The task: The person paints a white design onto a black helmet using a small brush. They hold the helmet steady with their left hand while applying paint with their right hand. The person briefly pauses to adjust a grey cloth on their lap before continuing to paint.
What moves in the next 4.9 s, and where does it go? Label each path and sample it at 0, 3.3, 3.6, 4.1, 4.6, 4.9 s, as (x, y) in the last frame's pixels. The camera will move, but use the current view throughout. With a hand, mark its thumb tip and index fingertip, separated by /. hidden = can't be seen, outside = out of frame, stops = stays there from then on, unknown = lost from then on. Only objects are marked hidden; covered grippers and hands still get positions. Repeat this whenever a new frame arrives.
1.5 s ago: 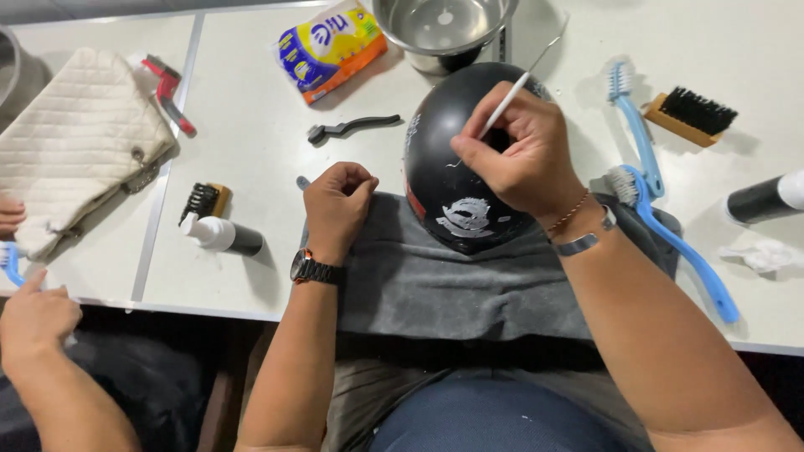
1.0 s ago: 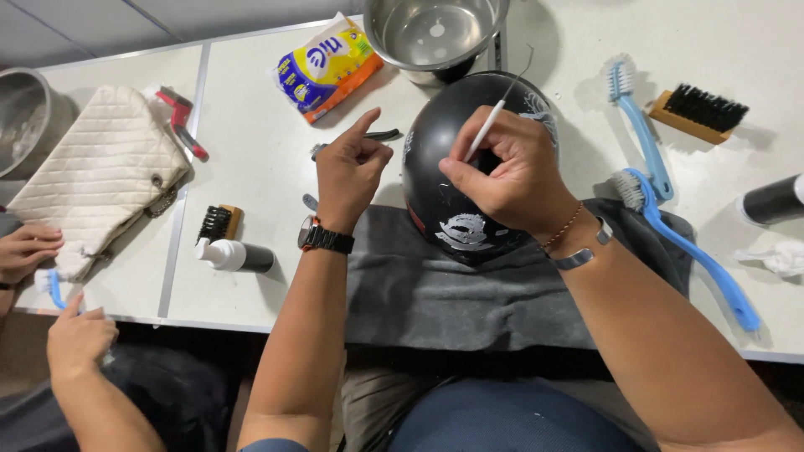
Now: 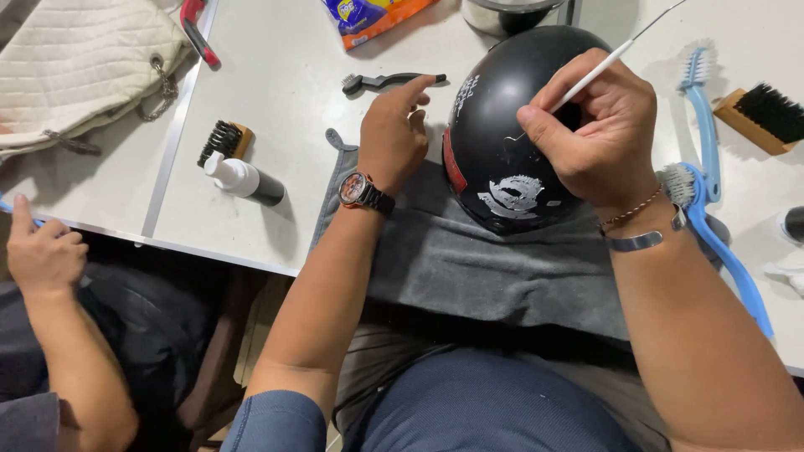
white-handled metal pick tool: (593, 74) hidden (645, 79) (645, 80) (658, 95) (667, 140)
left hand: (413, 115)/(432, 81) (422, 150)/(417, 160) (422, 113)/(421, 114) (425, 123)/(434, 109) (532, 222)/(472, 124) (529, 227)/(471, 126)

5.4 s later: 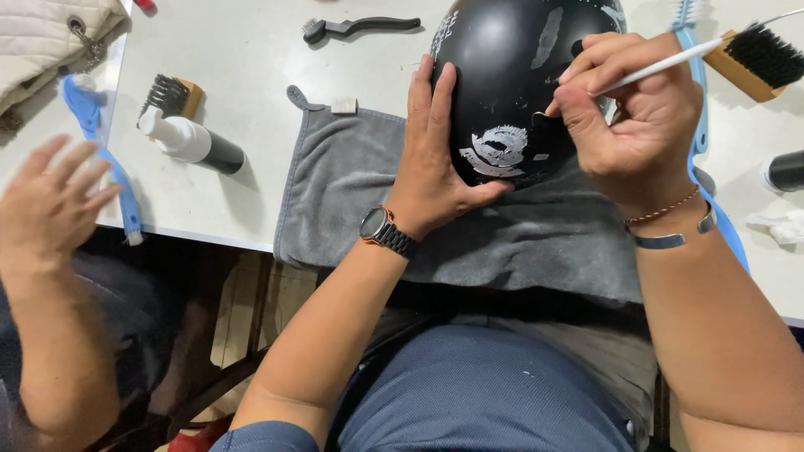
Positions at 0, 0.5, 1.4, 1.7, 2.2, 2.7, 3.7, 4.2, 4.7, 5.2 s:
white-handled metal pick tool: (663, 65) (632, 72) (635, 72) (645, 63) (636, 79) (635, 95) (660, 104) (654, 124) (647, 133) (643, 148)
black helmet with white decals: (528, 82) (525, 84) (523, 89) (521, 90) (520, 93) (520, 94) (518, 104) (514, 106) (517, 104) (522, 96)
right hand: (559, 82)/(591, 86) (549, 79)/(578, 89) (549, 76)/(575, 90) (550, 74)/(579, 89) (551, 78)/(577, 96) (554, 88)/(570, 113) (569, 90)/(597, 110) (572, 99)/(599, 117) (571, 107)/(592, 126) (569, 120)/(588, 135)

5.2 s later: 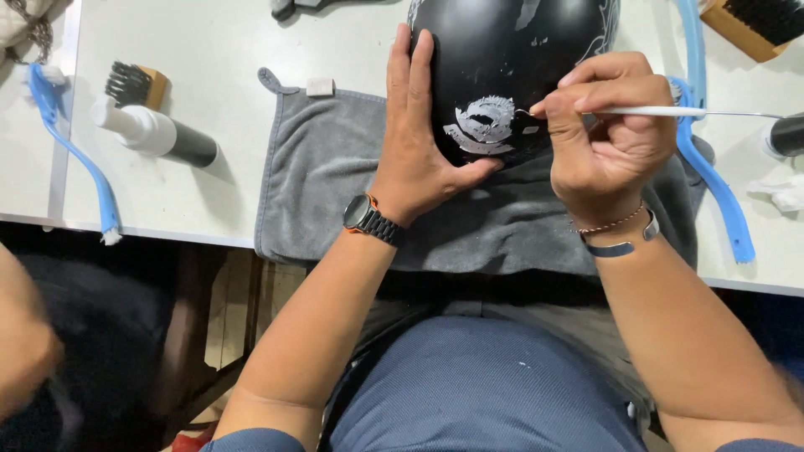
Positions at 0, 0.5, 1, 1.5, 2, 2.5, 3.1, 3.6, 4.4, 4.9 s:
white-handled metal pick tool: (641, 110) (655, 103) (665, 84) (650, 66) (627, 68) (633, 59) (625, 56) (620, 64) (657, 139) (657, 159)
black helmet with white decals: (509, 65) (512, 55) (513, 52) (513, 45) (511, 45) (512, 46) (514, 53) (512, 56) (517, 66) (513, 83)
right hand: (559, 85)/(580, 100) (559, 82)/(581, 99) (569, 68)/(593, 82) (560, 56)/(584, 77) (550, 52)/(572, 76) (543, 54)/(567, 75) (538, 47)/(558, 73) (534, 52)/(557, 74) (610, 136)/(619, 140) (590, 152)/(598, 156)

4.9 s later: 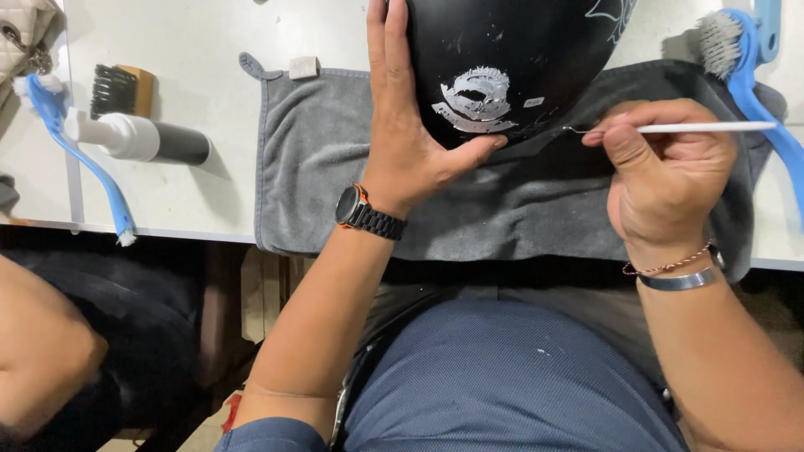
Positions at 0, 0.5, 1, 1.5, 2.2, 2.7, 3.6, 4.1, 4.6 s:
white-handled metal pick tool: (697, 127) (658, 143) (637, 150) (638, 150) (641, 144) (642, 150) (639, 138) (609, 174) (588, 173)
black helmet with white decals: (509, 48) (510, 44) (507, 49) (506, 51) (510, 53) (513, 55) (491, 81) (496, 92) (497, 103)
left hand: (508, 133)/(393, 6) (509, 133)/(395, 9) (508, 133)/(396, 12) (507, 133)/(396, 13) (480, 127)/(403, 20) (457, 126)/(408, 21) (439, 135)/(446, 139) (454, 130)/(444, 138) (450, 133)/(446, 137)
right hand: (610, 123)/(622, 126) (560, 118)/(587, 129) (538, 120)/(572, 133) (542, 116)/(572, 133) (544, 111)/(587, 120) (544, 122)/(583, 128) (548, 126)/(582, 126) (542, 158)/(533, 155) (513, 164)/(537, 156)

